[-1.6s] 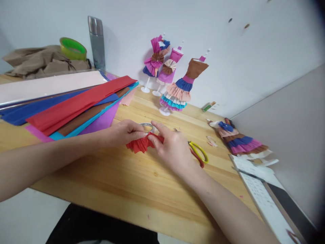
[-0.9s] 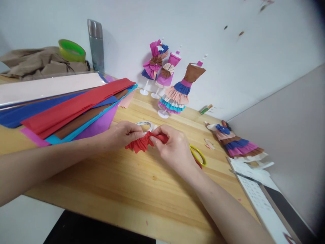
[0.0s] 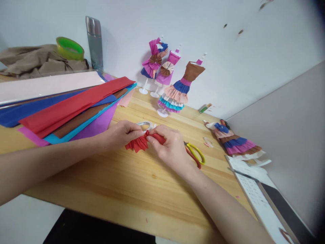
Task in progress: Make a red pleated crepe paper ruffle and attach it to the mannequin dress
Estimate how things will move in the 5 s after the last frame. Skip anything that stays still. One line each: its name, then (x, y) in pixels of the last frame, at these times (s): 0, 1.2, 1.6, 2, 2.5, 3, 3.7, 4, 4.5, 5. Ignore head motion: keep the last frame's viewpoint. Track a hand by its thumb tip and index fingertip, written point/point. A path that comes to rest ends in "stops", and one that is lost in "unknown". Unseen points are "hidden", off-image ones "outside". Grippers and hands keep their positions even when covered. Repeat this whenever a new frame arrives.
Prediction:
right hand: (150, 136)/(148, 140) (150, 133)/(150, 139) (150, 132)/(152, 139) (150, 134)/(153, 141) (151, 132)/(152, 137) (149, 134)/(155, 139) (152, 134)/(153, 139) (151, 135)/(152, 139) (150, 134)/(158, 135) (154, 132)/(160, 133)

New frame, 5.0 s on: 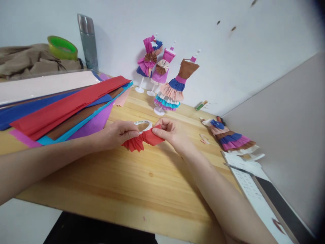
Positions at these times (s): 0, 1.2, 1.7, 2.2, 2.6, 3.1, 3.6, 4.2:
right hand: (149, 131)/(156, 131) (149, 132)/(154, 135) (148, 132)/(151, 136) (148, 132)/(153, 136) (149, 133)/(151, 138) (150, 131)/(154, 137) (147, 132)/(153, 137) (145, 133)/(152, 136)

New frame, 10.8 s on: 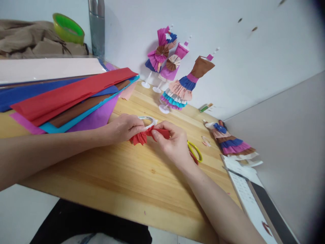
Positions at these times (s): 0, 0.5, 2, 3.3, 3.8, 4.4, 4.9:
red pleated crepe paper ruffle: (145, 136) (146, 135) (145, 128) (145, 134) (145, 133) (145, 136) (147, 134)
left hand: (149, 128)/(141, 140) (149, 128)/(141, 140) (148, 120)/(138, 133) (146, 127)/(140, 138) (146, 127)/(141, 139) (147, 131)/(139, 141) (148, 127)/(141, 138)
right hand: (153, 131)/(152, 134) (153, 129)/(153, 133) (153, 128)/(155, 132) (155, 127)/(156, 131) (155, 127)/(156, 131) (150, 131)/(159, 131) (158, 125)/(162, 129)

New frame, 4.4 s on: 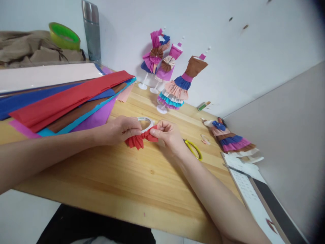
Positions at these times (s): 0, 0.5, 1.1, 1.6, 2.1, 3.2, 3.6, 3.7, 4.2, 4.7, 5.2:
red pleated crepe paper ruffle: (142, 138) (144, 135) (142, 135) (143, 137) (144, 133) (143, 127) (142, 127) (142, 126) (141, 125) (136, 145) (143, 123)
white roll of double-sided tape: (143, 124) (146, 124) (145, 124) (145, 123) (145, 120) (142, 116) (141, 116) (141, 115) (140, 113) (143, 134) (151, 110)
left hand: (144, 132)/(137, 143) (145, 128)/(138, 139) (143, 128)/(135, 137) (144, 130)/(138, 141) (144, 125)/(135, 134) (142, 119)/(136, 132) (142, 119)/(136, 131) (141, 120)/(134, 131) (138, 118)/(133, 130) (143, 133)/(122, 135) (132, 94)/(135, 101)
right hand: (146, 132)/(156, 132) (154, 126)/(159, 130) (152, 128)/(155, 131) (150, 129)/(155, 133) (157, 122)/(151, 130) (158, 123)/(152, 129) (147, 130)/(147, 136) (145, 132)/(144, 137) (141, 138)/(144, 140) (153, 138)/(145, 134) (160, 125)/(154, 123)

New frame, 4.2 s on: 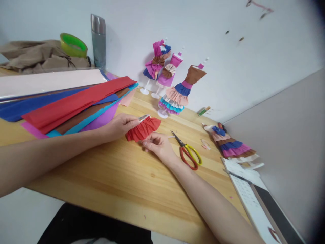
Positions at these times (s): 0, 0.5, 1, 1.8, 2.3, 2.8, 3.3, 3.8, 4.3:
red pleated crepe paper ruffle: (143, 129) (138, 148) (145, 127) (144, 137) (144, 137) (161, 128) (180, 117) (192, 107) (191, 90)
white roll of double-sided tape: (142, 118) (145, 137) (152, 115) (150, 125) (150, 124) (167, 114) (188, 107) (202, 102) (206, 87)
left hand: (141, 122)/(135, 133) (145, 137)/(125, 138) (135, 100)/(137, 106) (139, 113)/(136, 116) (144, 116)/(136, 119) (162, 104)/(155, 109) (177, 97)/(169, 98) (183, 87)/(175, 90) (184, 76)/(177, 77)
right hand: (142, 141)/(145, 143) (154, 142)/(147, 138) (161, 129)/(155, 127) (164, 136)/(156, 136) (167, 135)/(158, 136) (184, 128)/(174, 126) (204, 120)/(194, 118) (221, 113)/(207, 112) (218, 92)/(207, 93)

